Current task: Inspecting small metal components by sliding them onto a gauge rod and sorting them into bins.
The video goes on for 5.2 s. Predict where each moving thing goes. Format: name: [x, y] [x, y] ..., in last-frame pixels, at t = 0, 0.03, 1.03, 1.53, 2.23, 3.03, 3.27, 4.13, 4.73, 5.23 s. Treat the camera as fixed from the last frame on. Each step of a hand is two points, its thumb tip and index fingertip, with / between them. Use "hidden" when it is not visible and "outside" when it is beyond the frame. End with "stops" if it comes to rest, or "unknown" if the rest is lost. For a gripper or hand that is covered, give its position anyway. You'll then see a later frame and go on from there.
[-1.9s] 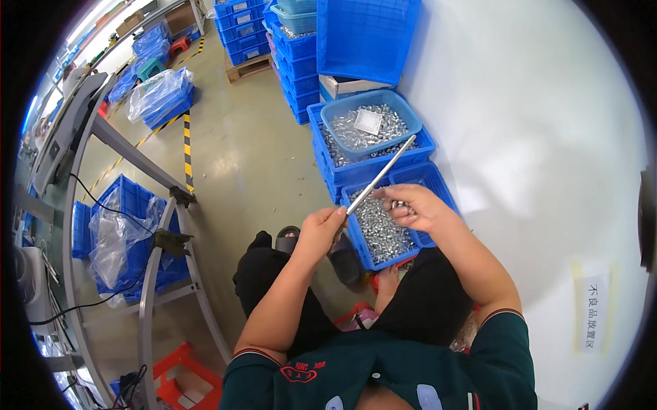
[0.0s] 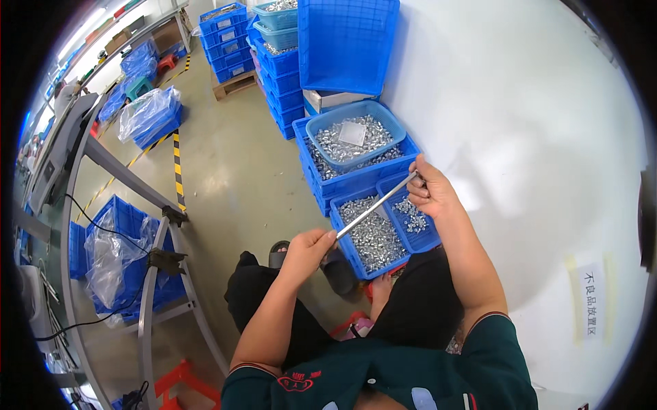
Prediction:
metal gauge rod: [370, 210] [370, 210] [364, 201] [369, 208] [369, 208] [371, 204] [374, 206] [360, 193] [362, 197] [370, 208]
handful of small metal components: [420, 181] [420, 182] [406, 192] [420, 180] [424, 177] [424, 181] [419, 179] [398, 202] [405, 194] [421, 182]
right hand: [422, 155]/[416, 170] [421, 155]/[415, 170] [399, 179]/[391, 179] [417, 159]/[409, 156] [418, 165]/[411, 156] [417, 159]/[408, 163] [415, 157]/[408, 163] [386, 186]/[382, 196] [399, 176]/[391, 181] [419, 156]/[409, 163]

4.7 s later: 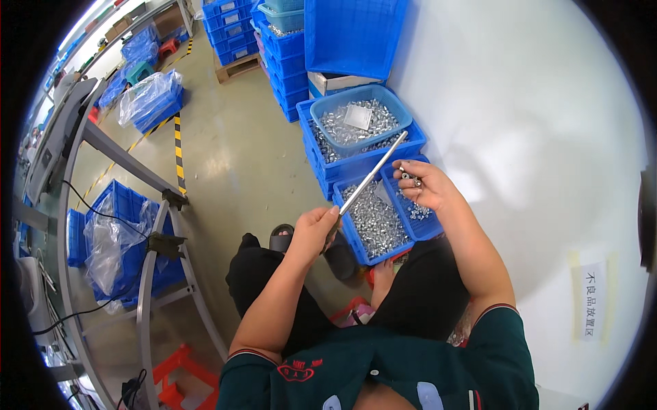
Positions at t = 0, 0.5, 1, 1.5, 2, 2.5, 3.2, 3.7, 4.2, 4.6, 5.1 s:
metal gauge rod: [368, 180] [375, 192] [371, 193] [377, 193] [375, 195] [377, 192] [374, 192] [374, 191] [377, 191] [376, 193] [363, 178]
handful of small metal components: [411, 179] [429, 168] [422, 167] [429, 168] [426, 171] [427, 167] [427, 165] [426, 167] [428, 166] [425, 169] [399, 192]
left hand: [336, 208]/[339, 226] [339, 216]/[339, 232] [337, 216]/[339, 233] [345, 216]/[347, 234] [346, 217]/[348, 235] [344, 217]/[346, 234] [337, 217]/[338, 234] [340, 216]/[342, 233] [345, 215]/[346, 232] [346, 216]/[349, 233] [334, 207]/[338, 225]
right hand: [405, 161]/[397, 165] [427, 141]/[416, 148] [419, 143]/[409, 151] [423, 142]/[414, 149] [418, 146]/[407, 150] [421, 149]/[413, 151] [423, 144]/[417, 148] [422, 142]/[413, 144] [424, 139]/[416, 145] [416, 143]/[413, 150] [388, 176]/[381, 178]

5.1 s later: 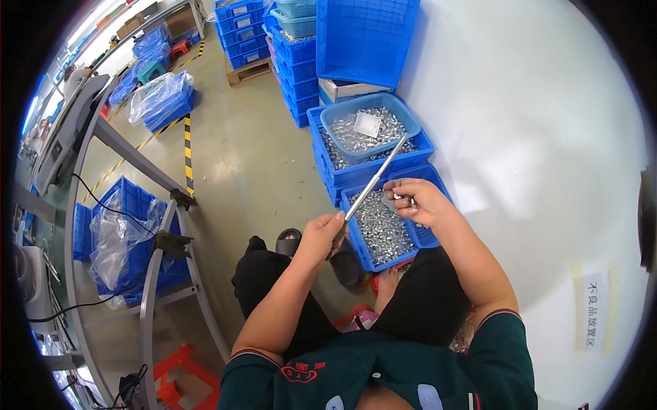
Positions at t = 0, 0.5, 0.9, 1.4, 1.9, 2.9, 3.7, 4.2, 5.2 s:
metal gauge rod: [371, 186] [377, 198] [379, 202] [379, 202] [372, 199] [368, 214] [359, 279] [354, 280] [353, 276]
handful of small metal components: [406, 200] [425, 174] [432, 175] [431, 178] [434, 179] [425, 195] [383, 255] stops
left hand: [341, 213]/[345, 231] [343, 220]/[344, 238] [345, 223]/[345, 241] [345, 224]/[344, 241] [337, 225]/[340, 242] [334, 237]/[336, 253] [340, 302]/[343, 315] stops
right hand: [395, 184]/[388, 186] [425, 154]/[412, 159] [431, 152]/[424, 159] [428, 153]/[421, 160] [428, 156]/[421, 160] [419, 167]/[411, 173] [380, 234]/[375, 240] [378, 231]/[371, 237] [382, 234]/[375, 230]

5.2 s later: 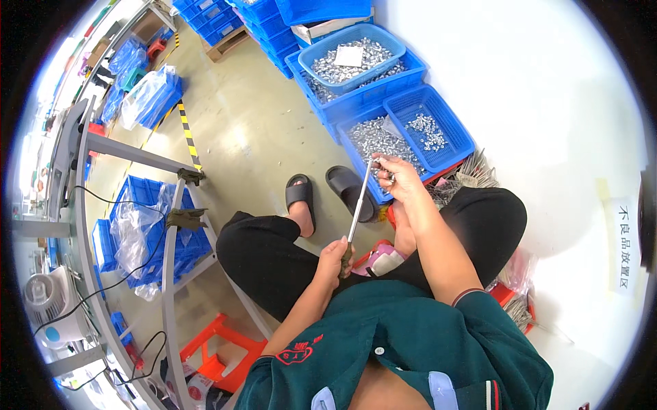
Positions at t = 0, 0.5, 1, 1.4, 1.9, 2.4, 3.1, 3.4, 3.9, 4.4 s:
right hand: [381, 159]/[374, 156] [387, 160]/[378, 153] [390, 157]/[382, 154] [391, 153]/[384, 154] [393, 150]/[382, 153] [396, 146]/[382, 151] [390, 147]/[385, 159] [373, 173]/[367, 180] [391, 160]/[387, 163] [395, 151]/[390, 156]

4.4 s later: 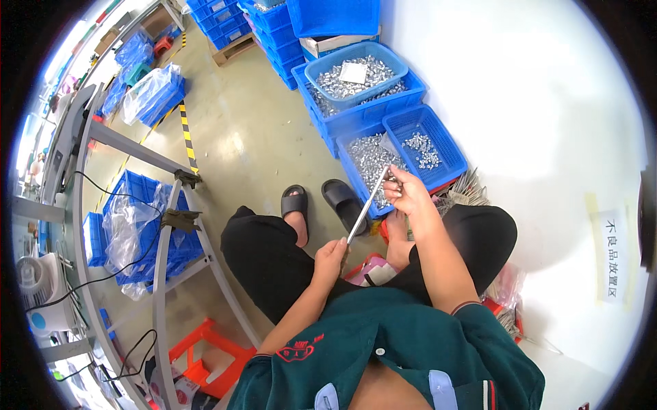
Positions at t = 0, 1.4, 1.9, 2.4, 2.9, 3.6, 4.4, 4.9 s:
metal gauge rod: [364, 211] [359, 206] [365, 211] [368, 214] [358, 206] [367, 211] [375, 215] [378, 211]
handful of small metal components: [397, 186] [391, 193] [397, 178] [404, 182] [388, 199] [401, 182] [406, 183] [414, 182]
right hand: [394, 166]/[389, 170] [385, 182]/[380, 179] [397, 164]/[388, 163] [394, 165]/[390, 170] [381, 191]/[374, 186] [398, 164]/[391, 165] [402, 159]/[401, 169] [405, 158]/[404, 167]

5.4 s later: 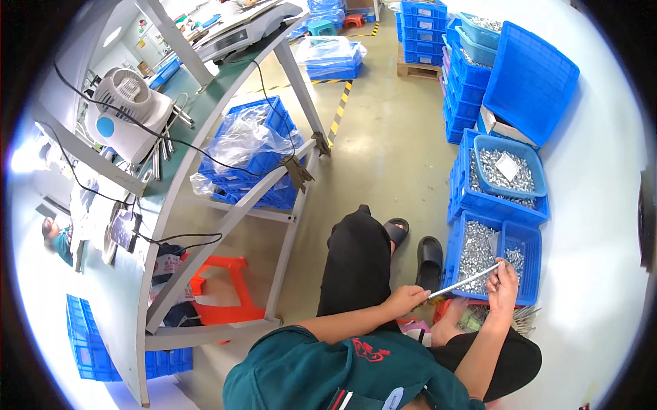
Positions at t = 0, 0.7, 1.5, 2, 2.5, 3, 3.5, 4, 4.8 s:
handful of small metal components: [497, 279] [488, 282] [491, 277] [484, 276] [489, 276] [492, 282] [475, 282] [495, 278] [491, 279]
right hand: [504, 261]/[499, 261] [494, 266]/[490, 266] [491, 259]/[484, 266] [490, 267]/[485, 264] [496, 264]/[491, 262] [497, 261]/[493, 264] [478, 263]/[474, 267] [505, 262]/[496, 266] [498, 262]/[494, 264]

